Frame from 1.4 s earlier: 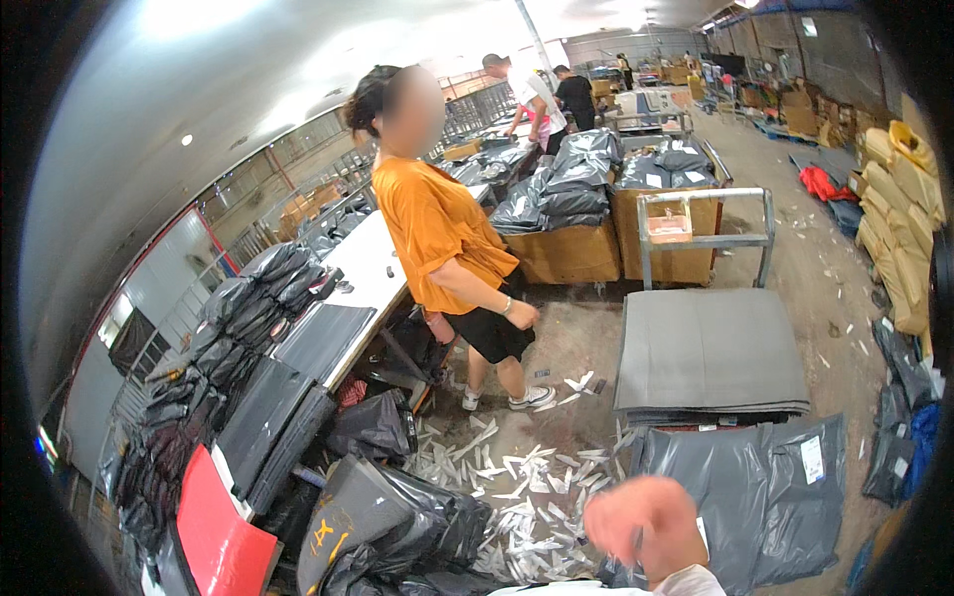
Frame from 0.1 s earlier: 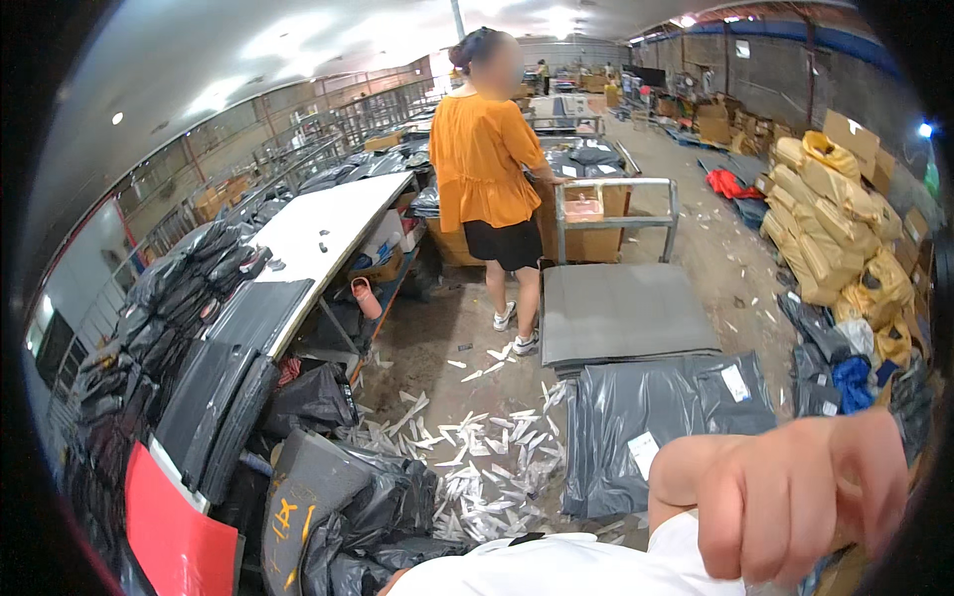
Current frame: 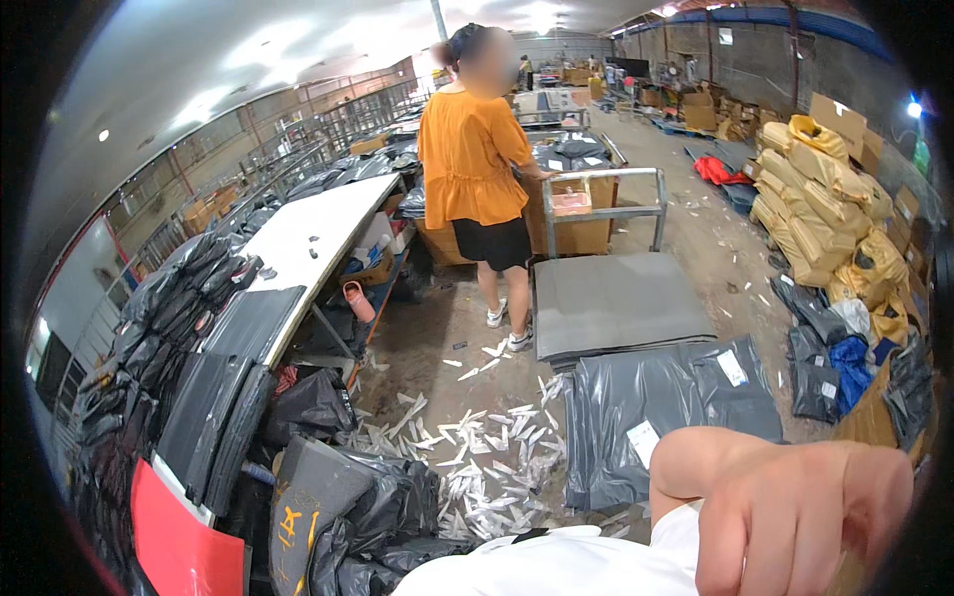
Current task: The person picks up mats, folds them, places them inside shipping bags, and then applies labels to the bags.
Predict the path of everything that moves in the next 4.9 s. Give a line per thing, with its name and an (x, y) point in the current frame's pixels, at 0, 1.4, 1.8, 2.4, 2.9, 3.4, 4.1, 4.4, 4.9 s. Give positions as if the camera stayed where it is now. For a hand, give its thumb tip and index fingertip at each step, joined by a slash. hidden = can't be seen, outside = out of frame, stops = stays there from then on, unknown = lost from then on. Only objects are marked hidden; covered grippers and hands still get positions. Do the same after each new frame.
red GOOD LUCK mat: (179, 544) (179, 544) (179, 544) (179, 544) (179, 544) (188, 563) (177, 545) (167, 547) (149, 578)
left hand: (432, 559)/(429, 561) outside outside unknown

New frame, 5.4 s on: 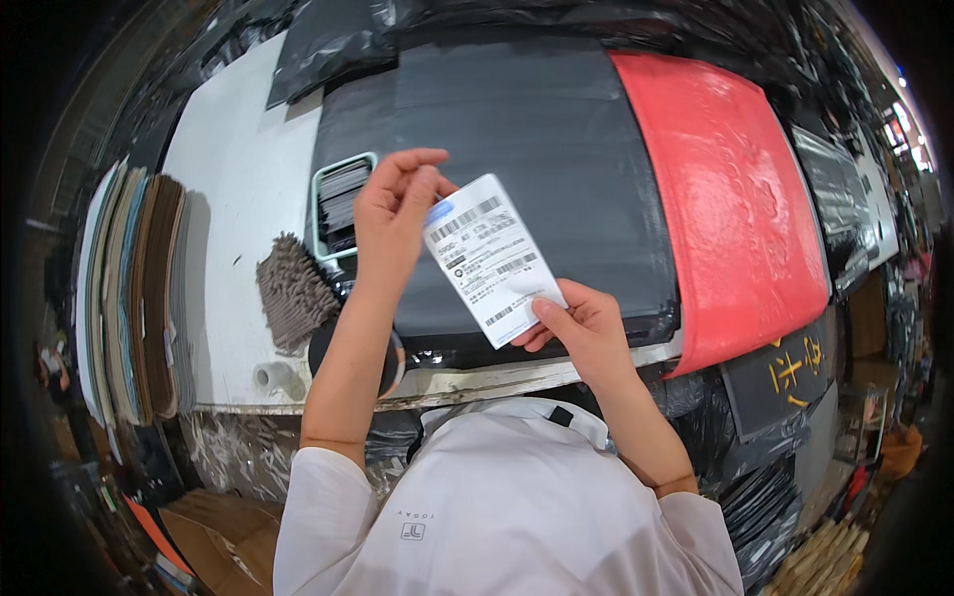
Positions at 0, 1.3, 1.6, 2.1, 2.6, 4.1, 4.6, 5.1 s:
red GOOD LUCK mat: (730, 201) (724, 212) (726, 210) (760, 246) (778, 308) (752, 215) (813, 241) (750, 272)
white shipping label with several barcodes: (493, 261) hidden hidden hidden hidden hidden hidden (376, 286)
left hand: (442, 181)/(442, 167) (411, 291)/(412, 285) (576, 302)/(583, 297) (676, 334)/(696, 324) (686, 308)/(718, 300) (714, 309)/(734, 293) (792, 238)/(804, 189) (566, 220)/(550, 174)
right hand: (538, 300)/(521, 299) (718, 351)/(715, 353) (712, 348)/(693, 340) (701, 346)/(686, 344) (789, 440)/(790, 432) (706, 354)/(714, 341) (813, 271)/(833, 269) (731, 291)/(752, 277)

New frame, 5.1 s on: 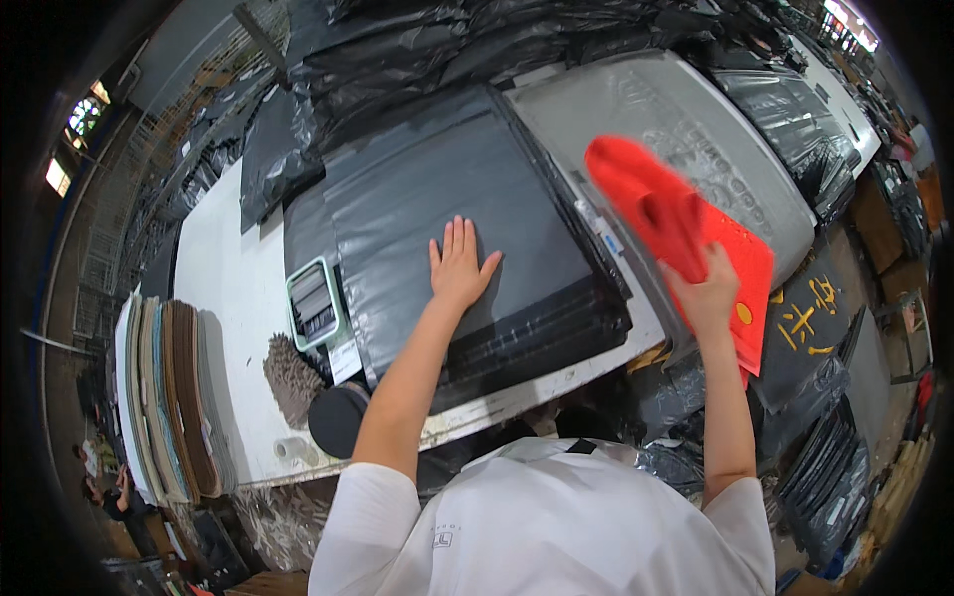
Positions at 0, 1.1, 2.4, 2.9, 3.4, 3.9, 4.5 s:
red GOOD LUCK mat: (689, 246) (576, 356) hidden hidden hidden hidden hidden
dark gray plastic shipping bag: (455, 223) (439, 191) (321, 197) (426, 251) (459, 256) stops
left hand: (494, 262)/(468, 227) (412, 336)/(404, 292) unknown
right hand: (662, 275)/(682, 251) (447, 310)/(442, 288) unknown

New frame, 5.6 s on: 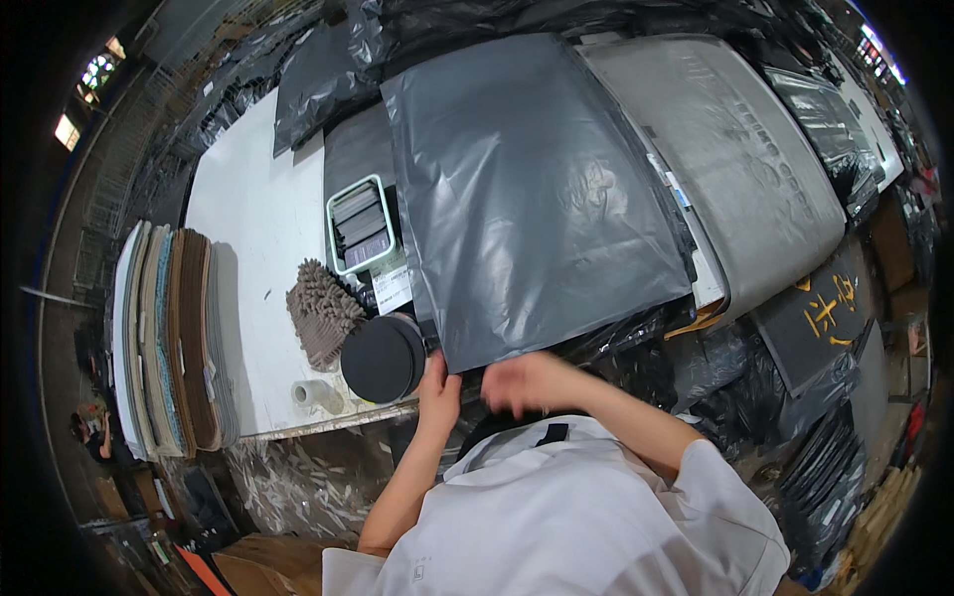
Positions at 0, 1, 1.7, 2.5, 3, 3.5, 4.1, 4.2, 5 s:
white shipping label with several barcodes: (392, 289) (392, 289) (386, 282) (380, 273) (495, 273) (493, 283) (478, 358) (447, 342) (572, 202)
dark gray plastic shipping bag: (529, 201) (550, 211) (522, 155) (502, 199) stops
left hand: (455, 368)/(451, 344) (468, 337)/(465, 308) (419, 218)/(412, 223) (392, 289)/(387, 292) (466, 366)/(464, 349) (474, 364)/(472, 357) (480, 363)/(475, 362) (477, 365)/(471, 364) (449, 370)/(447, 347)
right hand: (495, 350)/(491, 345) (716, 401)/(714, 405) (589, 160)/(630, 146) (474, 362)/(462, 340) (521, 312)/(513, 279) (524, 322)/(516, 285) (494, 371)/(483, 354) (495, 366)/(491, 353) (543, 248)/(554, 199)

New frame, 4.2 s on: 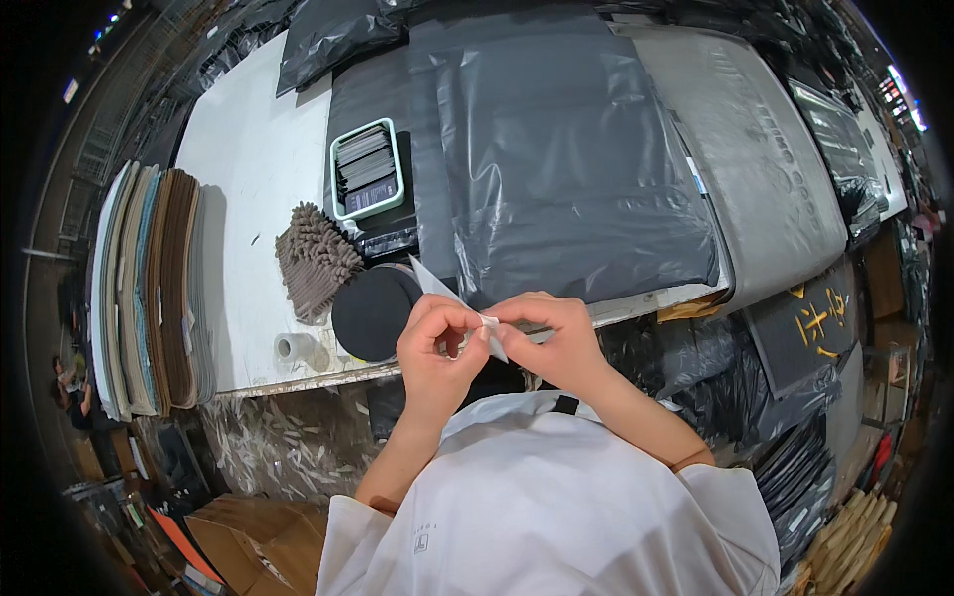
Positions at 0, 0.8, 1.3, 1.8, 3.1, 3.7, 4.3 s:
white shipping label with several barcodes: (455, 302) (593, 168) (586, 235) (625, 454) outside (827, 526) (813, 484)
dark gray plastic shipping bag: (555, 164) (555, 164) (579, 186) (664, 403) outside (818, 550) (806, 506)
left hand: (483, 330)/(478, 328) (446, 334)/(445, 309) (467, 325)/(473, 298) (575, 419)/(594, 388) (757, 587)/(766, 580) (835, 537)/(832, 543) (802, 534)/(803, 529)
right hand: (505, 332)/(501, 318) (555, 213)/(572, 164) (677, 247)/(687, 246) (683, 449)/(692, 430) outside (778, 560)/(776, 554) (771, 523)/(762, 518)

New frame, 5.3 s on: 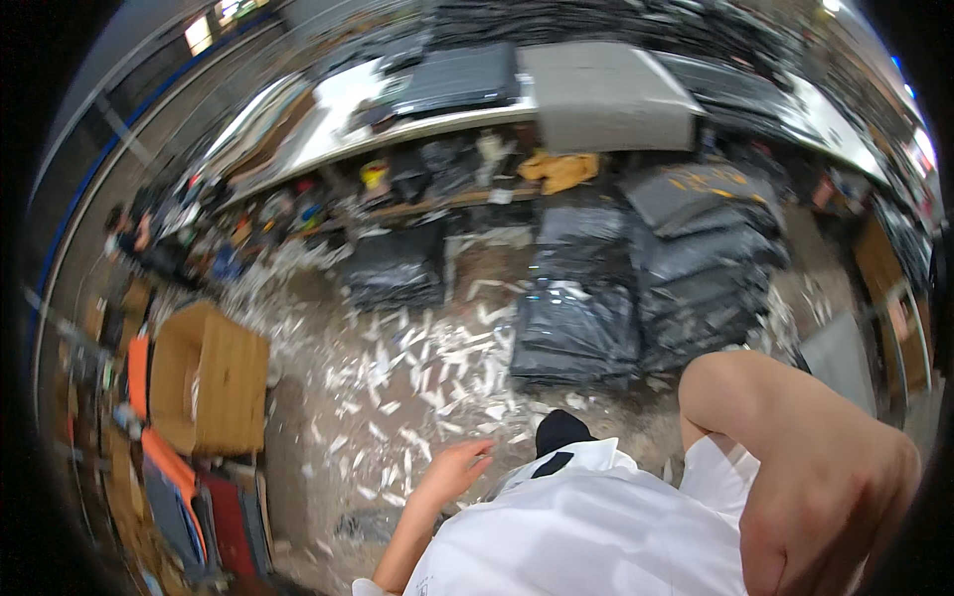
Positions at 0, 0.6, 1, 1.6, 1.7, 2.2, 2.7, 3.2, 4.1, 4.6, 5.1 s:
gray mat: (608, 95) (608, 95) (608, 95) (608, 95) (608, 95) (601, 93) (582, 72) (574, 75) stops
white shipping label with blue marks: hidden hidden hidden (527, 87) (527, 87) (537, 101) (488, 52) (438, 45) (405, 58) (413, 78) (397, 113)
left hand: (489, 460)/(490, 443) (252, 250)/(274, 230) unknown

